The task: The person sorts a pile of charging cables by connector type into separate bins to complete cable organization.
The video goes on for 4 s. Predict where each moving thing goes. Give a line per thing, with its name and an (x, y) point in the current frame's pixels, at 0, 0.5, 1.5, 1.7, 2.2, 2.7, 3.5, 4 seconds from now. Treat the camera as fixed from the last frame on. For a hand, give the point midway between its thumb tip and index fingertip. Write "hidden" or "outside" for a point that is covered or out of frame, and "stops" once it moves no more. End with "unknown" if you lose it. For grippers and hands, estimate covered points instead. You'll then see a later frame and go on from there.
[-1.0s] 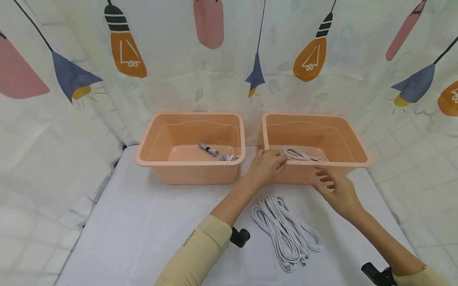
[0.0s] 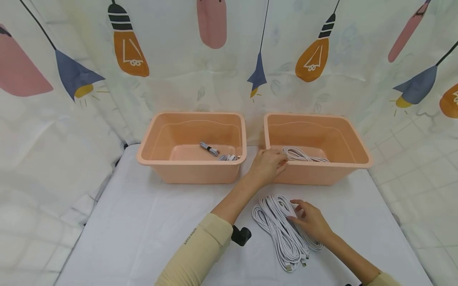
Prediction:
coiled white charging cable: (298, 223) (297, 222) (305, 212) (307, 210) (315, 207) (322, 204) (331, 182) (335, 160)
right hand: (285, 213) (285, 216) (294, 209) (296, 208) (304, 204) (312, 201) (321, 179) (325, 155)

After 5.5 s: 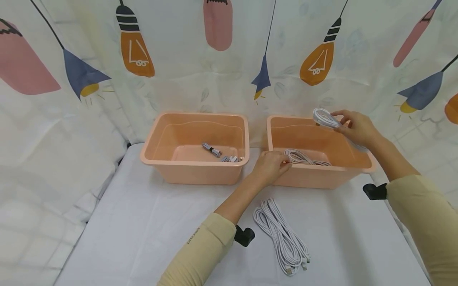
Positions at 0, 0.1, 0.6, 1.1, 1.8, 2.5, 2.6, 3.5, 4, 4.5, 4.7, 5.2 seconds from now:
right hand: (329, 121) (330, 119) (325, 122) (325, 131) (325, 149) (311, 178) (308, 182) (283, 212) (277, 220) (276, 221) (278, 221) (281, 219)

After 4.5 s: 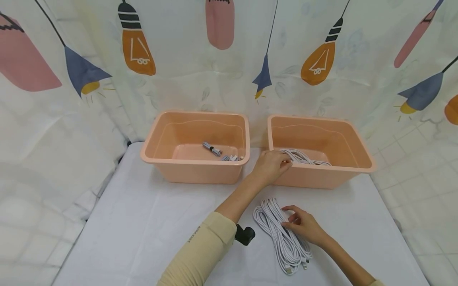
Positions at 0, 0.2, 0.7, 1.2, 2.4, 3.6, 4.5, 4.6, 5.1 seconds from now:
coiled white charging cable: (291, 229) (292, 228) (295, 225) (301, 217) (321, 205) (336, 165) (345, 139) (345, 138) (345, 128)
right hand: (276, 220) (278, 220) (281, 218) (287, 215) (308, 203) (326, 161) (334, 134) (335, 132) (337, 123)

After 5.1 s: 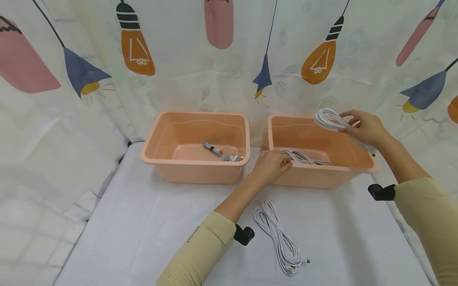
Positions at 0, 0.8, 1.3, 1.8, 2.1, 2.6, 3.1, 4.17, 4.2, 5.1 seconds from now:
coiled white charging cable: (346, 128) (317, 157) stops
coiled white charging cable: (283, 235) (283, 235) (283, 235) (283, 235) (283, 235) (283, 235) (283, 235) (283, 234) (283, 234) (292, 229)
right hand: (338, 123) (337, 124) (339, 134) (336, 152) (332, 163) (314, 183) (292, 203) (269, 223) (269, 223) (278, 219)

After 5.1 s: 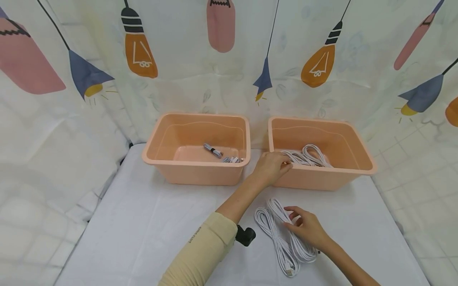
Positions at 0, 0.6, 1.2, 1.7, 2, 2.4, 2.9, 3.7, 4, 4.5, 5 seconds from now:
coiled white charging cable: (292, 230) (306, 225) (317, 219) (326, 210) (331, 202) (334, 187) (338, 168) (338, 141) (338, 133) (334, 124) (302, 158)
right hand: (279, 220) (291, 217) (303, 211) (312, 203) (317, 195) (321, 181) (325, 161) (324, 133) (324, 126) (322, 117) (323, 122)

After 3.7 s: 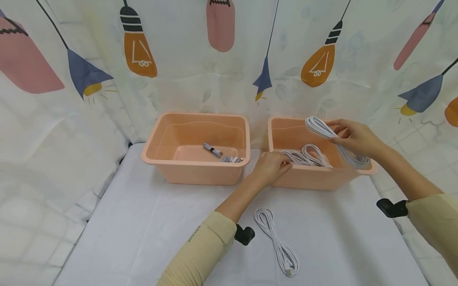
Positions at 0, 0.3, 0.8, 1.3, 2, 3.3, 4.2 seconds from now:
coiled white charging cable: (338, 141) (337, 134) (334, 124) (302, 158) stops
right hand: (324, 133) (324, 126) (322, 117) (322, 122) (322, 135) (292, 190) (266, 226)

